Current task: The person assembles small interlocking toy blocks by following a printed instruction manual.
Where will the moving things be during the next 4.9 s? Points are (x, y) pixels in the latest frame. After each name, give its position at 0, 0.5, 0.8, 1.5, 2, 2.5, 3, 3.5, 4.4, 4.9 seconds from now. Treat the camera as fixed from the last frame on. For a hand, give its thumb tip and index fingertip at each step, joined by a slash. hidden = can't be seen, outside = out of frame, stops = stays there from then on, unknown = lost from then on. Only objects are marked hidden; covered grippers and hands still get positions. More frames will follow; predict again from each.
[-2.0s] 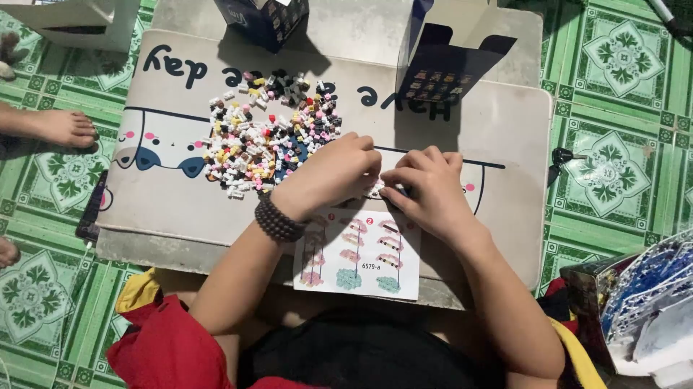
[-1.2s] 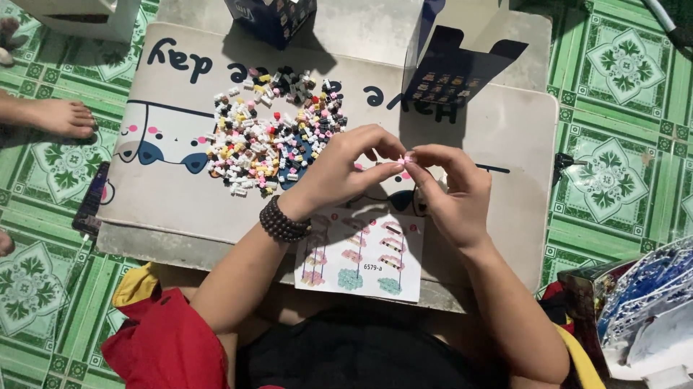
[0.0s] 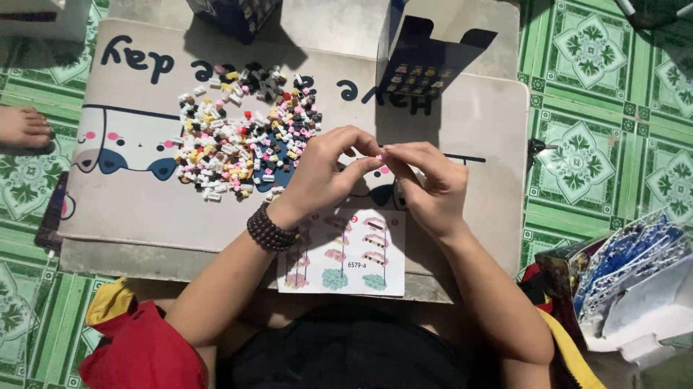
small pink and white block piece: (382, 156) (386, 150) (384, 152) (383, 155) (383, 155) (384, 153) (387, 153) (390, 149) (381, 147) (392, 144)
left hand: (383, 161)/(380, 155) (383, 158)/(380, 149) (385, 156)/(382, 148) (382, 152)/(380, 154) (383, 154)/(382, 152) (384, 152)/(381, 153) (387, 151)/(383, 151) (388, 149)/(383, 150) (356, 130)/(361, 122) (369, 128)/(369, 111)
right hand: (389, 159)/(387, 149) (386, 155)/(385, 143) (388, 152)/(382, 151) (387, 153)/(382, 156) (388, 152)/(382, 155) (385, 152)/(379, 155) (386, 152)/(382, 150) (390, 151)/(385, 151) (387, 148)/(381, 136) (387, 149)/(390, 127)

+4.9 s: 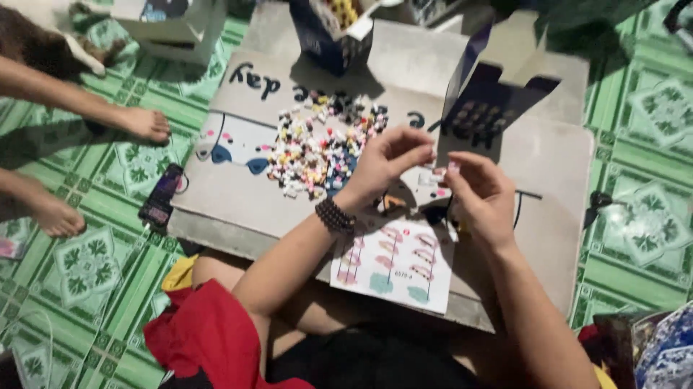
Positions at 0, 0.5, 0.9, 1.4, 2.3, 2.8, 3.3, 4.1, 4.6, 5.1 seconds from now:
left hand: (435, 149)/(436, 136) (439, 158)/(443, 146) (443, 165)/(449, 154) (444, 171)/(451, 163) (443, 173)/(447, 163) (440, 175)/(444, 167) (441, 178)/(446, 171) (441, 172)/(441, 168) (451, 249)/(470, 239) unknown
right hand: (448, 170)/(452, 152) (445, 173)/(452, 155) (451, 170)/(454, 156) (458, 172)/(452, 163) (454, 173)/(451, 165) (450, 174)/(447, 166) (449, 177)/(446, 167) (450, 176)/(445, 170) (467, 166)/(462, 151) (444, 169)/(456, 145)

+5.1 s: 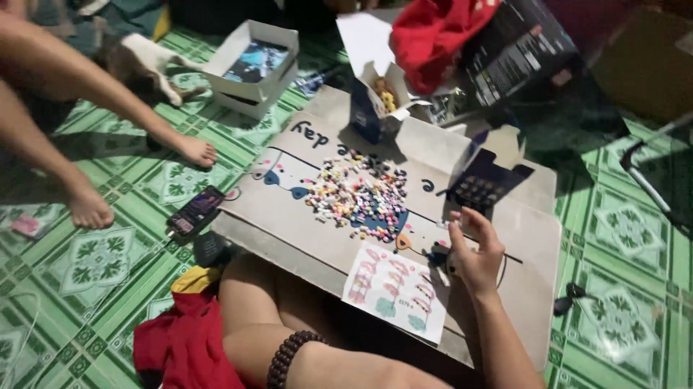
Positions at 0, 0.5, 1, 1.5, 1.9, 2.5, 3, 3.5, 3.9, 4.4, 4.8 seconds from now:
right hand: (453, 225)/(464, 208) (434, 235)/(445, 221) (427, 245)/(432, 232) (430, 249)/(429, 231) stops

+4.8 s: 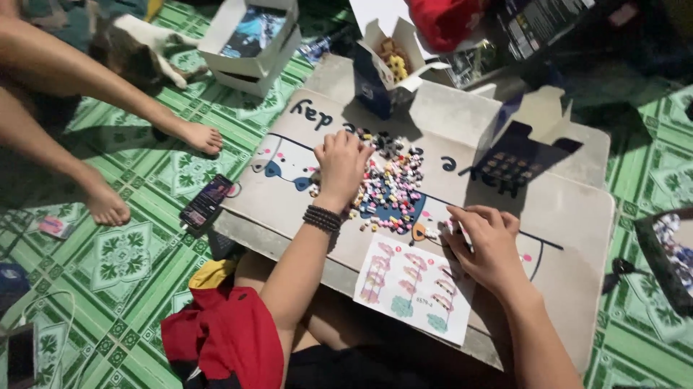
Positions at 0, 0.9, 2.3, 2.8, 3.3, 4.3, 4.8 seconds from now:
left hand: (376, 151)/(361, 153) (436, 221)/(429, 214) (430, 237)/(429, 228) (431, 219)/(420, 213) (426, 226)/(421, 217) (362, 151)/(365, 157) (399, 196)/(394, 194)
right hand: (449, 235)/(447, 208) (453, 233)/(455, 213) (465, 228)/(456, 219) (464, 230)/(453, 221) (458, 236)/(448, 226) (445, 242)/(443, 229) (448, 243)/(447, 226)

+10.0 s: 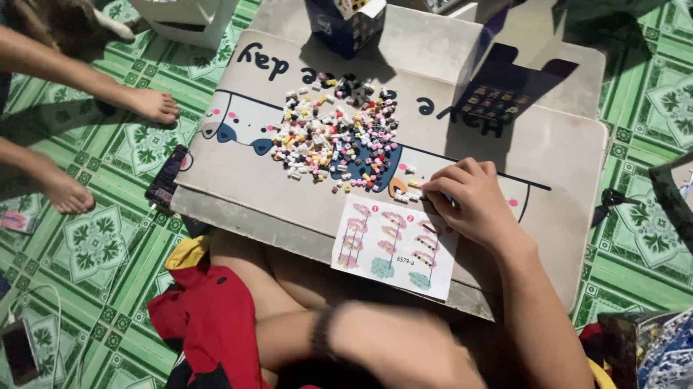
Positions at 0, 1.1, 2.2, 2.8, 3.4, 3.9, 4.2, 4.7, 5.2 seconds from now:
right hand: (431, 195)/(427, 193) (454, 179)/(439, 174) (488, 163)/(472, 152) (501, 159)/(487, 148) (495, 160)/(482, 152) (416, 200)/(414, 189) (413, 206)/(414, 189) (417, 198)/(415, 186) (418, 198)/(415, 191)

